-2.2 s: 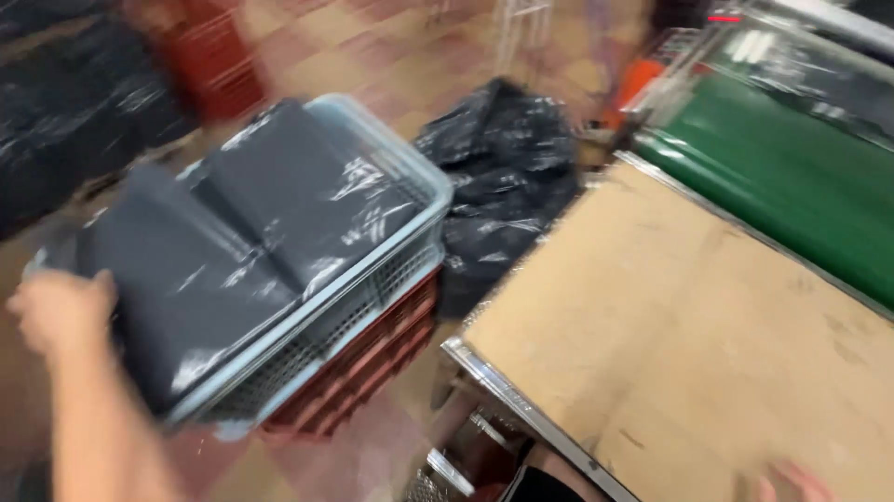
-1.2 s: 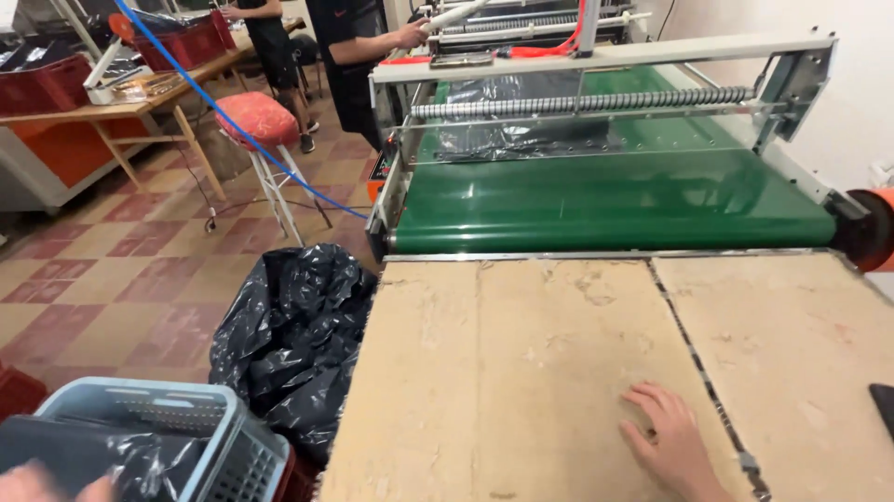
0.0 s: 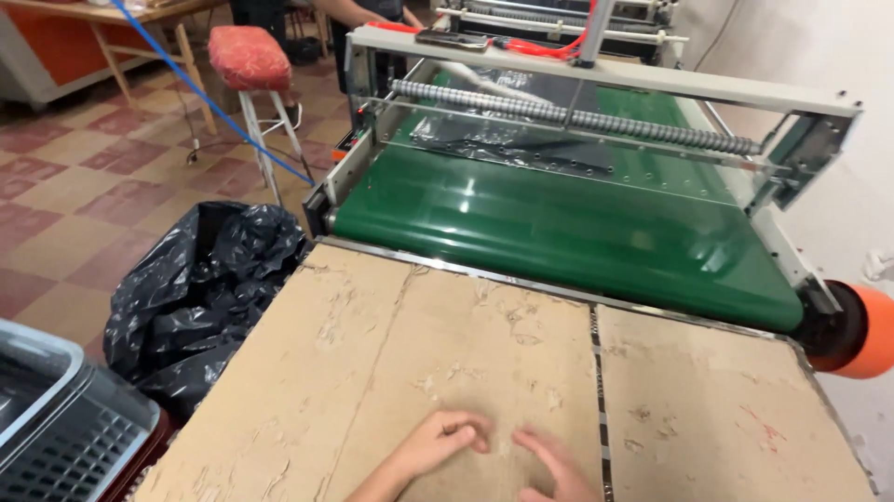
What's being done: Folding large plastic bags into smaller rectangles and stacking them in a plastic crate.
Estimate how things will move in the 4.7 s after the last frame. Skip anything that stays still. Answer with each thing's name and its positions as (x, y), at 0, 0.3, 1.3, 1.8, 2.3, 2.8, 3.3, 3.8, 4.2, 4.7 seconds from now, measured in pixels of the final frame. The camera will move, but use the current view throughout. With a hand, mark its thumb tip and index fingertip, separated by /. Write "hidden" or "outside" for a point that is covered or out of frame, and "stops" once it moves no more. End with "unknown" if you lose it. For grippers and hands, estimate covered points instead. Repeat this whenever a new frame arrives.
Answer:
metal mate cup with straw: hidden hidden hidden hidden hidden (157, 255) (177, 284) (221, 319) (375, 416) (626, 464)
left hand: (471, 425)/(491, 421) (412, 388)/(433, 352) (467, 429)/(465, 397) (469, 429)/(464, 394) (449, 496)/(455, 434) (196, 298)/(110, 292) (210, 299)/(152, 280) (259, 346)/(209, 310) (410, 453)/(358, 394) (527, 429)/(503, 366)
right hand: (526, 482)/(523, 431) (598, 461)/(599, 403) (539, 462)/(562, 414) (528, 468)/(559, 419) (586, 427)/(606, 391) (516, 469)/(535, 430) (449, 461)/(458, 418) (315, 456)/(333, 390) (353, 462)/(399, 395) (603, 496)/(641, 466)

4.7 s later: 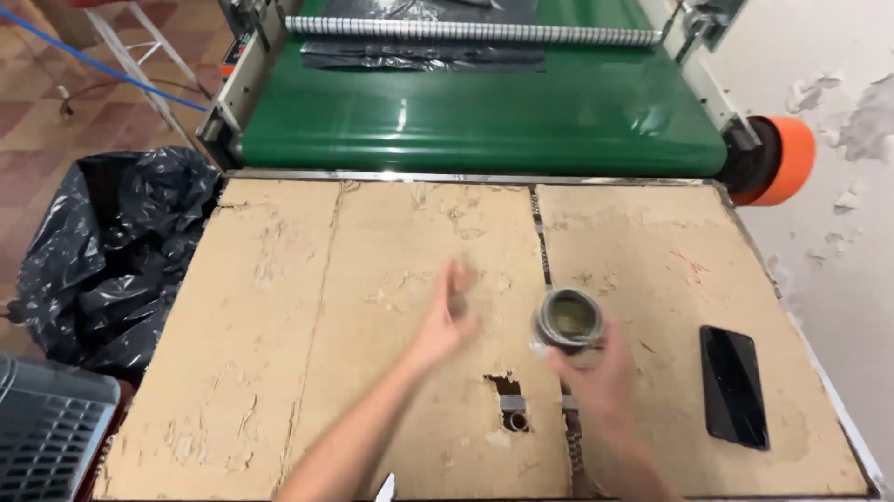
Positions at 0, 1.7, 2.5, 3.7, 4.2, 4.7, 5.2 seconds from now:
metal mate cup with straw: (567, 323) (675, 324) stops
large black plastic bag: (423, 39) (390, 387) (404, 271) (393, 323) (389, 332) (398, 288) (415, 316)
right hand: (550, 354)/(582, 322) outside (581, 400)/(601, 373) (600, 445)/(612, 416) (447, 324)/(455, 293) (518, 198)/(546, 188) (538, 187)/(543, 174)

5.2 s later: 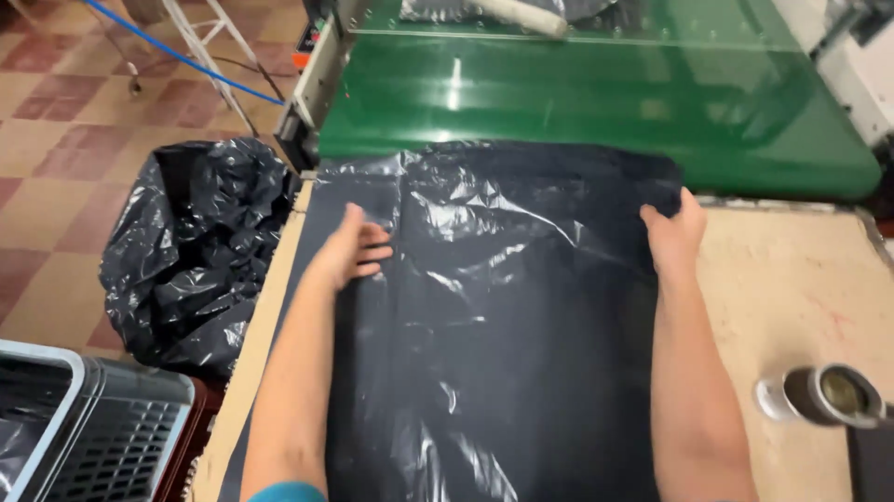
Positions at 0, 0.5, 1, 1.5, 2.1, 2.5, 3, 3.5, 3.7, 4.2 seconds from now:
large black plastic bag: (482, 335) (476, 393) (483, 403) (475, 335) (476, 402) (470, 404) (471, 402) (468, 402) (469, 405) outside
left hand: (354, 205)/(384, 230) (308, 225)/(313, 238) (343, 253)/(347, 243) (288, 215)/(276, 201) (264, 432)/(267, 432) (278, 460)/(288, 438) (488, 402)/(480, 347) (314, 477)/(299, 413) (312, 492)/(327, 478) (407, 437)/(423, 474)
right hand: (646, 213)/(655, 199) (675, 308)/(672, 300) (622, 265)/(610, 255) (648, 222)/(655, 211) (657, 443)/(656, 454) (624, 455)/(621, 453) (448, 381)/(469, 336) (533, 384)/(565, 346) outside/(397, 445) outside

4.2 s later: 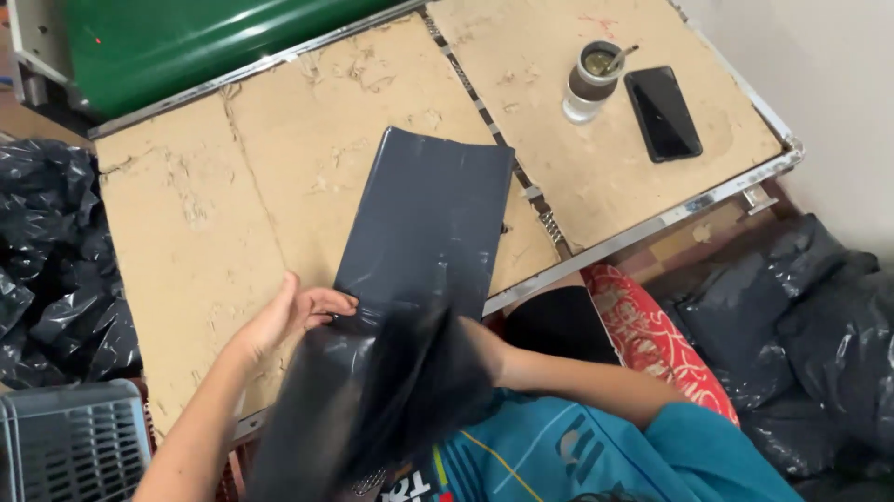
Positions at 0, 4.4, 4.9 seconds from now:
right hand: (412, 338)/(392, 337) (594, 117)/(635, 78) (587, 88)/(610, 54)

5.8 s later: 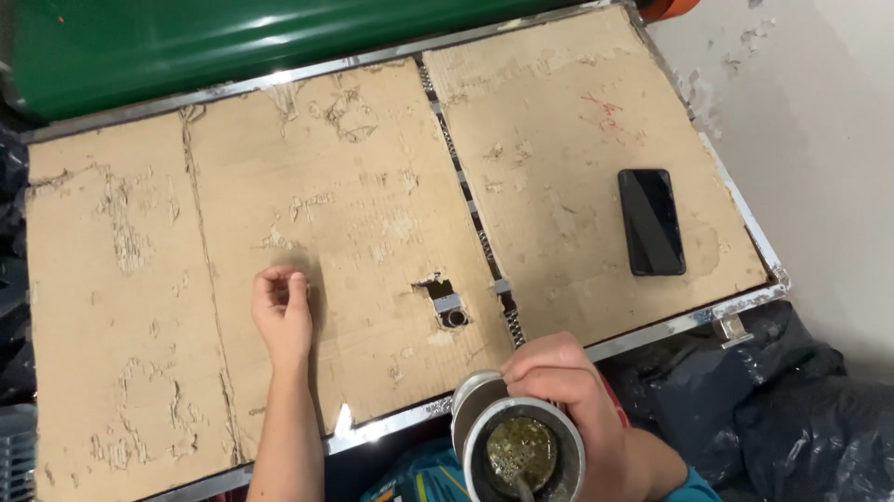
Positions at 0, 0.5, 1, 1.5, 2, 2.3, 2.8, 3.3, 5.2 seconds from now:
metal mate cup with straw: (514, 443) (498, 448) (503, 436) (517, 435) (521, 430) (529, 415) (592, 208) (589, 205) (592, 189)
left hand: (295, 277)/(291, 274) (293, 278)/(292, 276) (294, 278)/(293, 277) (293, 278)/(293, 277) (295, 278)/(295, 277) (295, 278)/(295, 277) (298, 279)/(297, 276) (298, 278)/(298, 275) (162, 79)/(189, 75)
right hand: (514, 401)/(514, 391) (499, 416)/(497, 398) (512, 408)/(507, 386) (526, 407)/(522, 384) (530, 402)/(528, 378) (520, 432)/(533, 361) (569, 227)/(608, 183) (569, 221)/(606, 178) (490, 295)/(494, 291)

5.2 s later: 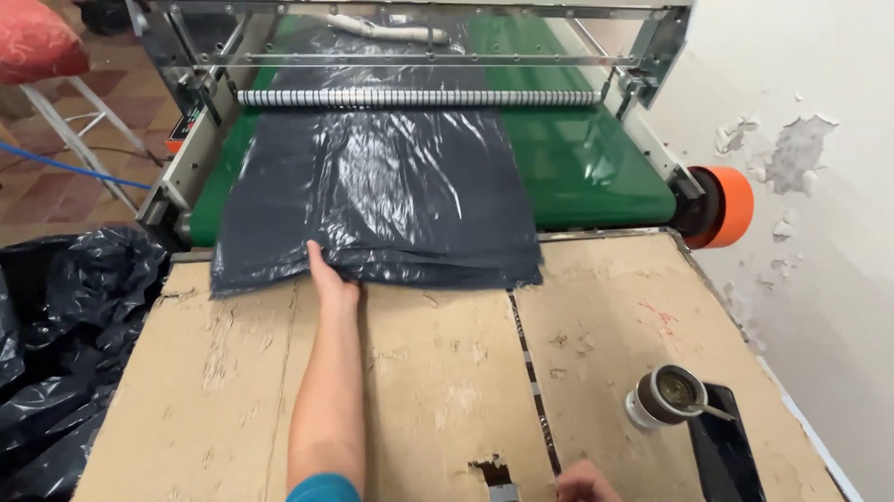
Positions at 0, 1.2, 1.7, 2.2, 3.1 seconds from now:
large black plastic bag: (380, 188) (355, 467) (369, 344) (368, 348) (378, 417)
left hand: (312, 240)/(327, 237) outside (150, 477)/(94, 495) outside (388, 390)/(393, 353)
right hand: (557, 491)/(561, 488) outside/(639, 501) (555, 396)/(580, 367) (587, 453)/(608, 420) (414, 392)/(405, 366)

